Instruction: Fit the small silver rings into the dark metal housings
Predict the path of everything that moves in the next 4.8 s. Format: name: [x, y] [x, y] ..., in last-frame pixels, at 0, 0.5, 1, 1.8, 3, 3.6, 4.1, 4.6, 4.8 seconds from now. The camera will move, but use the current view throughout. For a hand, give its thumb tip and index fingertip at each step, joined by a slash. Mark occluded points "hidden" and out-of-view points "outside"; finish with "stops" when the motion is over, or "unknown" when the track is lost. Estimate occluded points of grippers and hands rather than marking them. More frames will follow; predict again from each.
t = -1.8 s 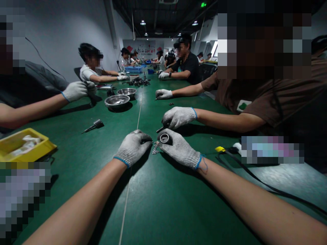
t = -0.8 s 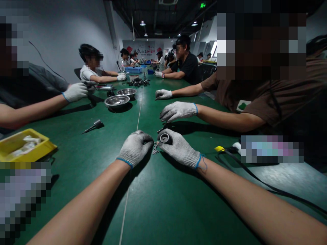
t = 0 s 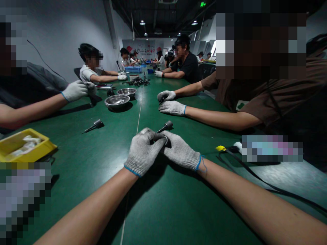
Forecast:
dark metal housing with stem: [166, 140] [168, 136] [171, 135] [169, 138] [168, 142] [168, 141] [167, 142] [166, 145] [165, 145]
left hand: [162, 139]/[163, 141] [169, 145]/[169, 138] [171, 144]/[172, 134] [161, 139]/[166, 135] [164, 147]/[166, 143] [160, 146]/[167, 141] [161, 146]/[165, 145] [160, 151]/[165, 150] [161, 147]/[163, 149]
right hand: [160, 147]/[157, 144] [163, 144]/[159, 139] [163, 142]/[163, 139] [160, 145]/[161, 143] [161, 146]/[160, 146] [160, 147]/[160, 146] [160, 147]/[157, 145] [160, 151]/[159, 149] [159, 150]/[158, 149]

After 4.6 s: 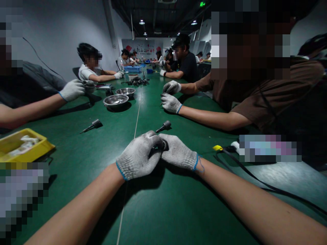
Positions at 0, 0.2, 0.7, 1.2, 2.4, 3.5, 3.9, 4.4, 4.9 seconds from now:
dark metal housing with stem: [163, 145] [163, 144] [166, 138] [168, 136] [168, 136] [165, 142] [164, 143] [165, 141] [166, 140]
left hand: [158, 150]/[163, 150] [158, 147]/[160, 149] [153, 137]/[155, 137] [152, 136]/[155, 137] [153, 139]/[156, 139] [160, 140]/[161, 142] [160, 140]/[160, 143] [160, 144]/[163, 141] [161, 145]/[166, 138]
right hand: [158, 151]/[156, 149] [157, 150]/[156, 149] [155, 142]/[155, 140] [155, 140]/[157, 140] [157, 139]/[158, 140] [158, 148]/[155, 146] [158, 147]/[154, 146] [158, 146]/[156, 145] [160, 146]/[155, 141]

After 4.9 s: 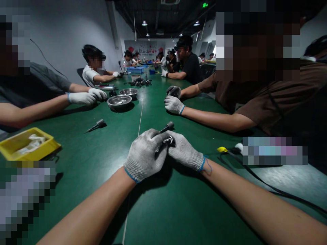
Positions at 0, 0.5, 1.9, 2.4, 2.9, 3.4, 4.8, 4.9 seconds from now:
dark metal housing with stem: [170, 141] [164, 137] [104, 129] stops
dark metal housing with stem: [169, 126] [169, 126] [169, 125] [172, 122] [172, 126] [169, 130] [164, 134] [165, 134]
left hand: [165, 146]/[170, 138] [166, 139]/[164, 134] [164, 133]/[161, 129] [169, 127]/[170, 129] [152, 137]/[157, 136] [155, 141]/[157, 142] [161, 138]/[165, 133] [161, 138]/[165, 132]
right hand: [163, 146]/[159, 142] [164, 150]/[167, 117] [185, 121]/[183, 122] [174, 123]/[172, 121] [166, 129]/[169, 125] [164, 134]/[166, 127] [165, 141]/[159, 130] [165, 141]/[159, 130]

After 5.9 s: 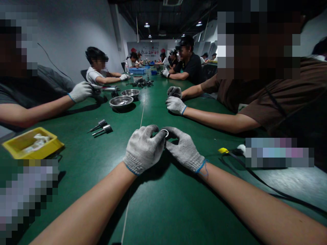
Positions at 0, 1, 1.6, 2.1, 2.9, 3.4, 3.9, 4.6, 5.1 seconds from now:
dark metal housing with stem: [165, 134] [164, 134] [167, 131] [167, 133] [168, 136] [168, 137] [172, 134] [168, 138] [167, 138]
left hand: [162, 139]/[164, 133] [161, 143]/[166, 135] [152, 143]/[159, 140] [154, 142]/[157, 142] [153, 142]/[156, 142] [155, 142]/[158, 139] [154, 139]/[156, 141] [164, 135]/[165, 135] [165, 136]/[164, 137]
right hand: [163, 140]/[160, 131] [163, 141]/[160, 132] [161, 137]/[163, 130] [161, 137]/[165, 135] [159, 140]/[168, 133] [159, 142]/[163, 137] [162, 137]/[167, 134] [164, 145]/[161, 139] [164, 145]/[161, 139]

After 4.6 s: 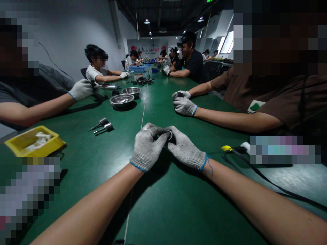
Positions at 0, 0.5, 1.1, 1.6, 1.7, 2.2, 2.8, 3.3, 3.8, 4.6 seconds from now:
left hand: [165, 133]/[166, 133] [166, 134]/[166, 135] [170, 142]/[170, 134] [171, 144]/[175, 134] [170, 143]/[172, 129] [169, 143]/[173, 136] [169, 144]/[173, 135] stops

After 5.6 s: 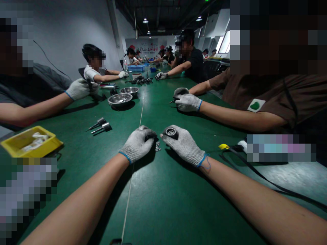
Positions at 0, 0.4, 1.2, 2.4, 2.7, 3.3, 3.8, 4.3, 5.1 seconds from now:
dark metal housing with stem: [171, 133] [172, 133] [167, 133] [166, 134] [166, 134] [155, 127] [148, 127] [140, 123] [116, 125]
left hand: [150, 138]/[156, 137] [155, 142]/[158, 142] [161, 131]/[161, 132] [165, 140]/[166, 134] [163, 137]/[162, 126] [156, 128]/[156, 127] [152, 128]/[149, 127] [143, 126]/[141, 122] [119, 128]/[115, 127]
right hand: [160, 136]/[164, 137] [160, 136]/[166, 139] [164, 140]/[159, 133] [163, 142]/[159, 136] [161, 141]/[160, 135] [160, 142]/[161, 125] [162, 138]/[159, 137] stops

